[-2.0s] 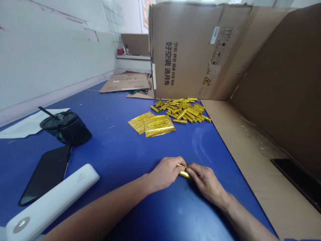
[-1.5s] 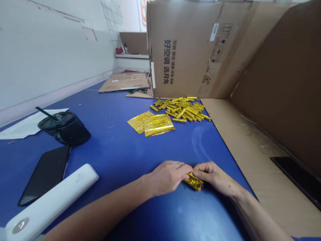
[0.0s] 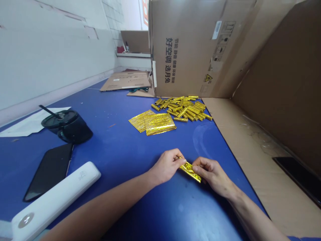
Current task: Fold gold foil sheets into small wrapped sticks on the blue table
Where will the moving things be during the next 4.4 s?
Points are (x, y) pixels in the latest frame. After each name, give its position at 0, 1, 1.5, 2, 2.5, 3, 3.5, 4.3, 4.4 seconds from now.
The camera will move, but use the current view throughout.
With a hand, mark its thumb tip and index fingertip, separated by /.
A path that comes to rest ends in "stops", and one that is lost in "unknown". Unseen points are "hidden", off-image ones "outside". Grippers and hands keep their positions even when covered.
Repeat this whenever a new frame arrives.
small folded gold foil sheet: (190, 171) (183, 163) (184, 162) (183, 164) (185, 164) (186, 166) (183, 164) (178, 162) (186, 165)
left hand: (185, 160)/(184, 162) (179, 167)/(176, 169) (187, 185)/(185, 164) (190, 194)/(185, 164) (189, 204)/(186, 164) (186, 202)/(183, 164) (187, 200)/(184, 164) (198, 207)/(192, 163) (189, 201)/(186, 163)
right hand: (193, 166)/(195, 173) (188, 168)/(185, 171) (189, 178)/(185, 170) (189, 181)/(185, 167) (188, 186)/(185, 168) (190, 194)/(190, 172) (178, 189)/(180, 163) (188, 191)/(187, 166) (187, 192)/(187, 166)

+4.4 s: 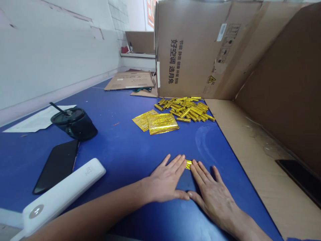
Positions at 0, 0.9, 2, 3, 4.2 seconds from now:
small folded gold foil sheet: (188, 165) (185, 164) (185, 162) (184, 163) (181, 169)
right hand: (189, 190)/(189, 166) (189, 193)/(187, 166) (190, 189)/(187, 165) (187, 189)/(188, 165) (181, 188)/(181, 163)

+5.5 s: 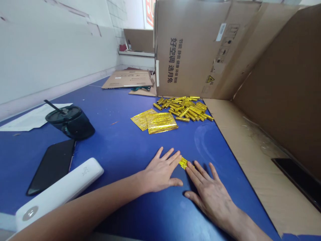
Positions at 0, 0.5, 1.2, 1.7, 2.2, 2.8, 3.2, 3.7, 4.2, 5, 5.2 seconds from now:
small folded gold foil sheet: (184, 163) (184, 160) (189, 162) (189, 161) (188, 162) (187, 162) (188, 162) (187, 162) (188, 166) (185, 173) (183, 173)
left hand: (184, 185)/(183, 158) (180, 175)/(177, 159) (182, 173)/(185, 169) (182, 171)/(182, 169) (181, 163)/(177, 165) (179, 161)/(175, 163) (179, 161)/(175, 161) (187, 178)/(189, 170) (193, 196)/(188, 169) (181, 176)/(184, 171) (178, 174)/(184, 169)
right hand: (186, 192)/(184, 169) (194, 166)/(188, 162) (201, 162)/(199, 163) (197, 169)/(194, 171) (198, 167)/(195, 170) (195, 168)/(194, 170) (194, 168)/(194, 174) (193, 172)/(192, 172) (190, 185)/(190, 184) (181, 199)/(177, 193) (196, 171)/(188, 168)

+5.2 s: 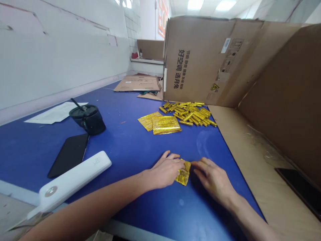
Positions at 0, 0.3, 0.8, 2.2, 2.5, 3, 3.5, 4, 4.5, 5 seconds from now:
left hand: (178, 173)/(185, 170) (177, 169)/(181, 169) (176, 173)/(179, 173) (176, 185)/(176, 167) (175, 177)/(176, 172) (177, 175)/(177, 170) (179, 173)/(176, 170) (177, 174)/(177, 176) (179, 169)/(176, 169) (180, 176)/(176, 170)
right hand: (196, 171)/(189, 169) (190, 165)/(185, 165) (188, 174)/(181, 170) (191, 175)/(182, 168) (188, 172)/(183, 173) (185, 170)/(185, 175) (184, 168)/(186, 173) (186, 173)/(186, 177) (185, 168)/(186, 174) (185, 173)/(186, 173)

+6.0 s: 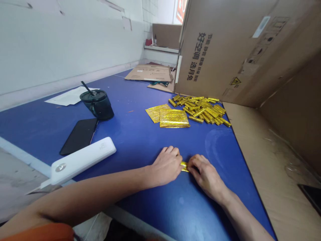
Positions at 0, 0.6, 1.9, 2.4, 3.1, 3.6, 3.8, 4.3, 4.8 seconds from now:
left hand: (183, 166)/(179, 165) (179, 163)/(173, 164) (179, 188)/(183, 169) (180, 198)/(184, 169) (181, 202)/(185, 168) (173, 201)/(179, 168) (175, 199)/(180, 166) (181, 208)/(180, 166) (181, 208)/(180, 166)
right hand: (191, 167)/(190, 172) (190, 166)/(185, 170) (190, 168)/(185, 162) (189, 167)/(185, 164) (182, 190)/(181, 163) (180, 194)/(181, 165) (179, 193)/(182, 165) (181, 194)/(185, 167) (185, 190)/(187, 165)

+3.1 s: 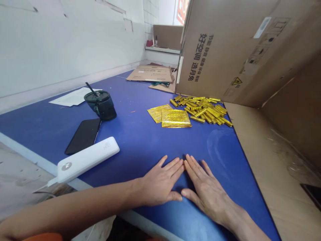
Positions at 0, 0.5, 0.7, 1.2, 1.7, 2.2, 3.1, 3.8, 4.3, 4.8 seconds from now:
left hand: (184, 200)/(187, 167) (176, 199)/(181, 167) (178, 197)/(182, 165) (184, 206)/(182, 165) (185, 206)/(182, 165) (185, 206)/(183, 165) (183, 204)/(182, 165) (179, 173)/(176, 170) (178, 163)/(178, 166) (180, 163)/(178, 161)
right hand: (185, 188)/(184, 162) (183, 192)/(184, 164) (182, 192)/(184, 164) (184, 193)/(187, 166) (188, 189)/(189, 164) (187, 195)/(186, 168) (187, 187)/(187, 163) (193, 175)/(188, 174) (194, 166)/(190, 171) (196, 164)/(194, 168)

